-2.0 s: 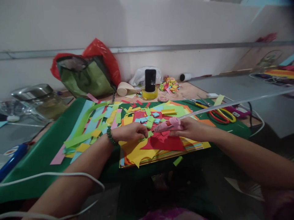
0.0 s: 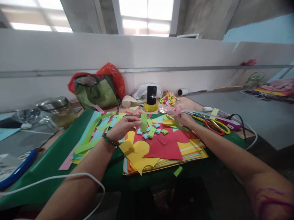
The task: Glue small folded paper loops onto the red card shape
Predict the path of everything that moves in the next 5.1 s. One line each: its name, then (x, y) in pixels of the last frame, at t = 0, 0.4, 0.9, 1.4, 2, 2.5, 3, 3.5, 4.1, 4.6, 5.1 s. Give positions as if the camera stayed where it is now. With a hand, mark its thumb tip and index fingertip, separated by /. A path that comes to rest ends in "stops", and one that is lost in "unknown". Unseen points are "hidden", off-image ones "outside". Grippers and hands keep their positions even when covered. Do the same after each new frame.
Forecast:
green paper strip: (144, 123) (142, 119) (145, 119) (149, 121) (149, 122) (149, 122) (159, 112) (164, 131) stops
left hand: (144, 124)/(141, 124) (144, 121)/(139, 122) (146, 122)/(143, 124) (149, 125)/(147, 127) (150, 128)/(149, 130) (150, 125)/(147, 123) (134, 111)/(133, 115) (119, 109)/(119, 107) (109, 112)/(110, 113) (126, 128)/(122, 125) (125, 127)/(123, 125)
right hand: (172, 115)/(178, 122) (172, 120)/(174, 121) (148, 124)/(150, 126) (148, 122)/(153, 123) (148, 124)/(154, 121) (147, 126)/(151, 121) (159, 114)/(159, 109) (162, 127)/(160, 125) (157, 113)/(158, 115) stops

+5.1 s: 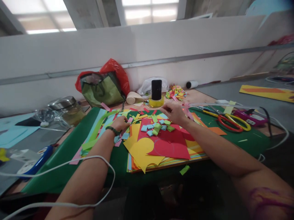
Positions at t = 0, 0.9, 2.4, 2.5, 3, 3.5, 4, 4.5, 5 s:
pink hot glue gun: (186, 108) (186, 108) (199, 95) (209, 91) (180, 134) (178, 134) (177, 133) (177, 134) (193, 100)
green paper strip: hidden (139, 123) (160, 143) (160, 142) (160, 142) (160, 142) (160, 142) (159, 142) (157, 137)
left hand: (130, 124)/(128, 122) (141, 116)/(138, 104) (155, 146)/(158, 148) (155, 146)/(159, 148) (155, 147)/(160, 149) (155, 147)/(160, 150) (155, 148)/(159, 150) (155, 147)/(159, 151) (152, 141)/(156, 135)
right hand: (159, 109)/(161, 112) (154, 116)/(155, 114) (196, 103)/(196, 104) (201, 101)/(201, 102) (178, 141)/(192, 144) (176, 141)/(192, 144) (175, 140)/(193, 142) (176, 141)/(193, 144) (187, 104)/(194, 113)

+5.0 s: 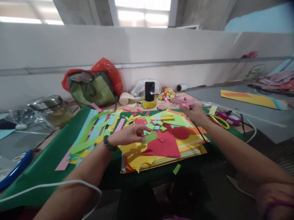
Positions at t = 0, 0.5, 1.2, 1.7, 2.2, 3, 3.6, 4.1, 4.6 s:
pink hot glue gun: (184, 102) (177, 110) stops
green paper strip: (151, 137) (129, 106) (144, 118) (145, 119) (146, 119) (149, 124) (148, 125) (148, 117) (223, 63)
left hand: (146, 141)/(150, 135) (130, 110)/(125, 111) (144, 120)/(141, 123) (146, 119)/(142, 123) (148, 122)/(146, 125) (149, 126)/(149, 129) (151, 129)/(150, 129) (142, 125)/(144, 111) (133, 111)/(131, 113)
right hand: (178, 106)/(184, 114) (175, 114)/(184, 121) (152, 122)/(147, 122) (149, 124)/(145, 125) (146, 120)/(151, 122) (146, 123)/(152, 118) (146, 124)/(150, 117) (148, 118)/(146, 111) (225, 62)/(248, 44)

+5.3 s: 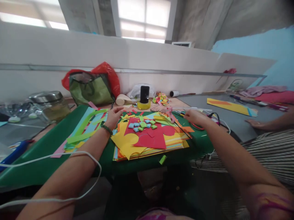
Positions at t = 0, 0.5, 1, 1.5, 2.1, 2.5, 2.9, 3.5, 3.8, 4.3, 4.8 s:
orange paper strip: hidden hidden (180, 112) (169, 131) (141, 119) (143, 119) (141, 121) (141, 118) (141, 119) (144, 115) (139, 128)
left hand: (125, 110)/(124, 109) (129, 115)/(128, 115) (129, 114)/(130, 115) (139, 116)/(140, 117) (136, 123)/(136, 125) (135, 126)/(136, 125) (139, 124)/(137, 129) (136, 118)/(135, 124) (137, 124)/(136, 124) (131, 132)/(136, 132) (138, 126)/(137, 129)
right hand: (181, 118)/(184, 122) (169, 114)/(170, 115) (183, 110)/(187, 114) (176, 127)/(177, 131) (146, 114)/(148, 117) (147, 115)/(150, 118) (145, 116)/(148, 119) (147, 114)/(150, 117) (145, 115)/(148, 118) (150, 111)/(153, 113) (144, 122)/(145, 122)

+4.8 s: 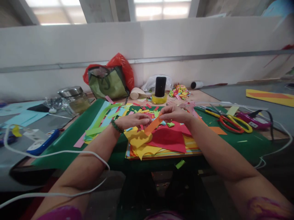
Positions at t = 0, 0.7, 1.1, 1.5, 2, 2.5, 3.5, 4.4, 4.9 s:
orange paper strip: (153, 125) (149, 121) (147, 109) (150, 110) (153, 112) (153, 111) (154, 112) (155, 115) (165, 136)
left hand: (153, 124)/(151, 126) (154, 120)/(152, 125) (151, 111)/(152, 111) (152, 112)/(149, 111) (156, 116)/(153, 118) (158, 115)/(154, 117) (157, 117)/(153, 115) (156, 119)/(151, 118) (160, 140)/(160, 143)
right hand: (159, 119)/(160, 119) (156, 118)/(155, 117) (154, 115)/(150, 109) (151, 113)/(154, 116) (153, 112)/(156, 113) (153, 111)/(157, 113) (155, 112)/(158, 106) (161, 114)/(163, 113) (193, 113)/(203, 118)

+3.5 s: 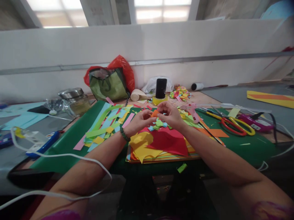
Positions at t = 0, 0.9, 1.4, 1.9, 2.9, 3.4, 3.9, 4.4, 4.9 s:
pink hot glue gun: (190, 109) (190, 109) (190, 109) (186, 114) (175, 125) (175, 127) (177, 129) (176, 127) (196, 103)
orange paper strip: (155, 114) (156, 117) (166, 139) (162, 142) (163, 140) stops
left hand: (158, 119)/(154, 117) (157, 121)/(152, 121) (162, 143)/(161, 146) (156, 145)/(160, 147) (156, 143)/(160, 148) (157, 144)/(160, 148) (157, 145)/(159, 149) (157, 145)/(160, 149) (156, 141)/(159, 144)
right hand: (156, 115)/(159, 108) (162, 116)/(164, 115) (194, 115)/(204, 120) unknown

